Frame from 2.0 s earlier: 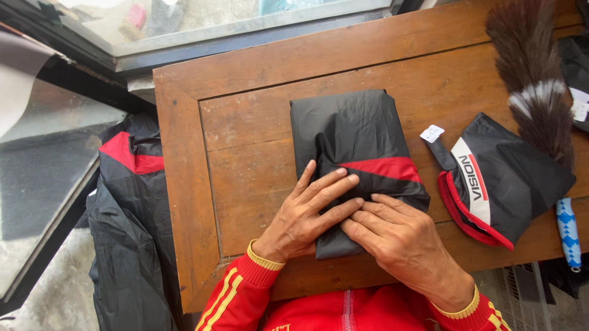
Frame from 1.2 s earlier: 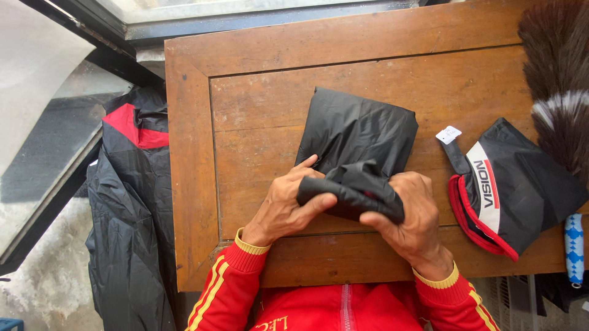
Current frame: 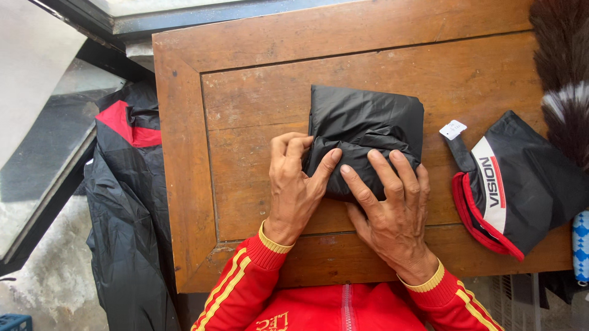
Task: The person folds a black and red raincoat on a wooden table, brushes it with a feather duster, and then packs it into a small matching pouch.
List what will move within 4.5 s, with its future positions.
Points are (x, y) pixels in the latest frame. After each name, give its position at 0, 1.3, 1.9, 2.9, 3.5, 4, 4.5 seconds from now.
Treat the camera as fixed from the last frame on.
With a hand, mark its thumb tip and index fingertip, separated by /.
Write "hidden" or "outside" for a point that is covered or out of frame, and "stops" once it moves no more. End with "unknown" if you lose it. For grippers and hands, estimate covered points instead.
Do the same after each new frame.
folded black and red raincoat: (364, 140) (364, 128) (347, 133) (360, 146) (368, 171) (452, 277) (479, 289)
left hand: (335, 157)/(314, 144) (312, 85)/(318, 82) (320, 110)/(312, 110) (329, 121)/(332, 118) (306, 128)/(340, 84) (475, 225)/(505, 190) (548, 243)/(531, 192)
right hand: (351, 197)/(347, 174) (373, 160)/(384, 130) (370, 131)/(371, 117) (404, 128)/(387, 89) (386, 210)/(372, 141) (452, 238)/(410, 213) (465, 258)/(463, 237)

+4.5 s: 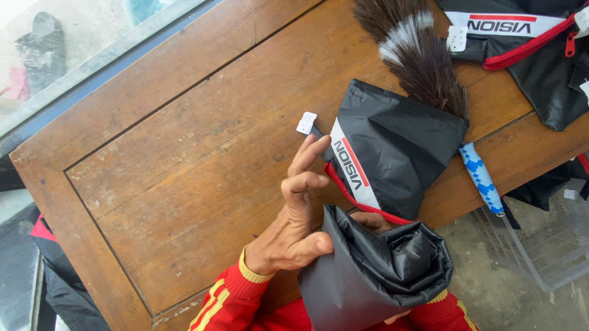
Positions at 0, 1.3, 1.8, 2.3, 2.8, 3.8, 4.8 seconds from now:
folded black and red raincoat: (375, 271) (181, 211) (192, 211) (189, 211) (182, 209) (206, 228) (185, 250)
black VISION pouch with red zipper: (394, 152) (137, 124) (158, 126) (157, 130) (121, 155) (156, 130) (143, 137)
left hand: (327, 249)/(324, 188) (121, 219)/(90, 210) (107, 230)/(99, 227) (125, 228)/(110, 218) (121, 237)/(119, 233) (148, 236)/(125, 223) (143, 257)/(96, 199)
right hand: (355, 245)/(351, 223) (181, 244)/(160, 193) (205, 236)/(190, 180) (202, 217)/(200, 187) (177, 228)/(198, 189) (177, 198)/(187, 149) (188, 200)/(195, 165)

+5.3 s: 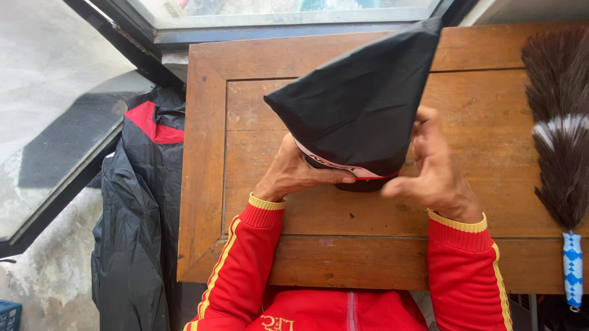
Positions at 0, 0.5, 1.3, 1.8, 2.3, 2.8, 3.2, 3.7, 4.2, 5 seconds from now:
folded black and red raincoat: (357, 185) (351, 178) (360, 112) (355, 108) (358, 113) (356, 117) (377, 110) (365, 123) (370, 125) (366, 134)
black VISION pouch with red zipper: (359, 110) (377, 116) (368, 52) (359, 52) (365, 55) (364, 66) (377, 60) (364, 56) (364, 60) (355, 75)
left hand: (352, 184)/(342, 152) (353, 190)/(359, 135) (350, 134)/(342, 77) (348, 126)/(336, 77) (343, 110)/(335, 91) (342, 112)/(330, 109) (343, 112)/(337, 107) (342, 128)/(342, 121) (336, 126)/(343, 113) (334, 143)/(332, 134)
right hand: (386, 195)/(399, 112) (373, 193)/(374, 151) (374, 141)/(415, 45) (355, 121)/(370, 76) (360, 109)/(374, 80) (358, 109)/(372, 89) (375, 106)/(425, 59) (343, 135)/(359, 98) (343, 130)/(365, 114) (354, 129)/(357, 118)

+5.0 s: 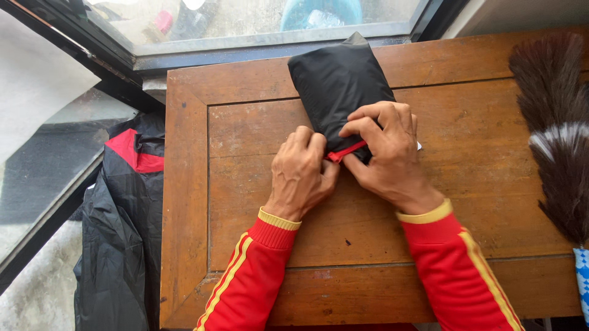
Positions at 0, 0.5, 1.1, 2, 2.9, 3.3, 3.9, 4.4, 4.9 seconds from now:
folded black and red raincoat: (357, 156) (360, 151) (363, 152) (349, 171) (372, 160) (331, 103) (343, 117) (348, 125) (336, 106)
black VISION pouch with red zipper: (341, 95) (334, 96) (339, 105) (355, 175) (373, 149) (343, 118) (347, 121) (355, 125) (343, 107)
left hand: (324, 167)/(320, 158) (326, 154)/(317, 158) (325, 155)/(318, 161) (308, 150)/(298, 143) (357, 116)/(367, 105) (300, 89)/(308, 87) (321, 96)/(326, 93) (352, 186)/(365, 89) (352, 156)/(340, 80)
right hand: (344, 150)/(345, 140) (336, 156)/(348, 129) (342, 162)/(380, 106) (370, 213)/(381, 122) (379, 118)/(407, 126) (332, 176)/(333, 132) (360, 131)/(352, 145) (354, 156)/(363, 150) (366, 132)/(347, 110)

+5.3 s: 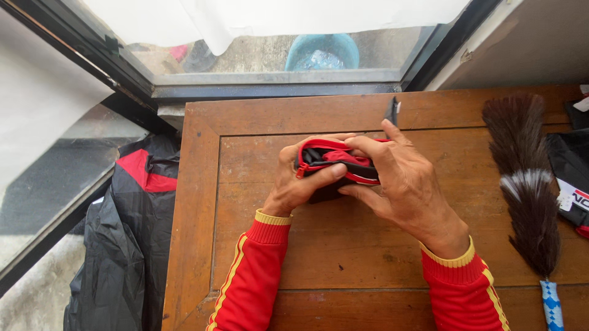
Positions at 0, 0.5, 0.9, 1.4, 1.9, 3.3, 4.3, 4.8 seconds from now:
folded black and red raincoat: (337, 157) (330, 148) (331, 144) (330, 146) (335, 151) (344, 161) (348, 152) (341, 161)
black VISION pouch with red zipper: (337, 175) (329, 170) (326, 178) (325, 181) (334, 185) (335, 190) (346, 170) (342, 179)
left hand: (346, 172)/(347, 148) (337, 182)/(332, 136) (334, 172)/(307, 105) (332, 175)/(315, 116) (336, 189)/(325, 123) (332, 181)/(329, 178) (355, 184)/(348, 172) (359, 194)/(344, 146)
right hand: (341, 192)/(351, 145) (341, 170)/(347, 153) (351, 177)/(368, 165) (358, 177)/(368, 174) (372, 177)/(377, 174) (378, 190)/(382, 169) (351, 192)/(359, 160) (347, 188)/(347, 163)

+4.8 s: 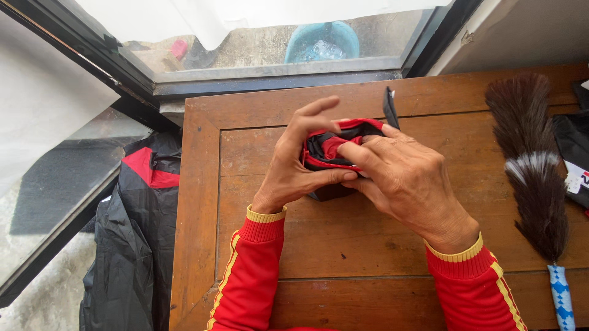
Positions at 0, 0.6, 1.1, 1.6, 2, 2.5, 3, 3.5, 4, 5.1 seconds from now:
folded black and red raincoat: (335, 147) (328, 148) (344, 146) (333, 169) (356, 130) (350, 132) (344, 134) (358, 135) hidden (330, 136)
black VISION pouch with red zipper: (336, 165) (346, 153) (352, 161) (359, 194) (335, 171) (337, 182) (322, 168) (330, 172) (397, 122) (348, 160)
left hand: (353, 180)/(336, 131) (347, 185)/(334, 132) (349, 175)/(350, 140) (363, 181)/(365, 159) (320, 141)/(332, 139) (329, 146)/(338, 152) (302, 129)/(307, 135) (312, 132)/(315, 141) (343, 173)/(336, 135) (350, 184)/(338, 138)
right hand: (342, 174)/(341, 148) (346, 165)/(327, 155) (342, 173)/(317, 161) (345, 190)/(339, 167) (329, 174)/(339, 147) (339, 198)/(351, 155) (330, 170)/(335, 141) (337, 141)/(343, 140) (434, 97)/(453, 94) (352, 143)/(364, 133)

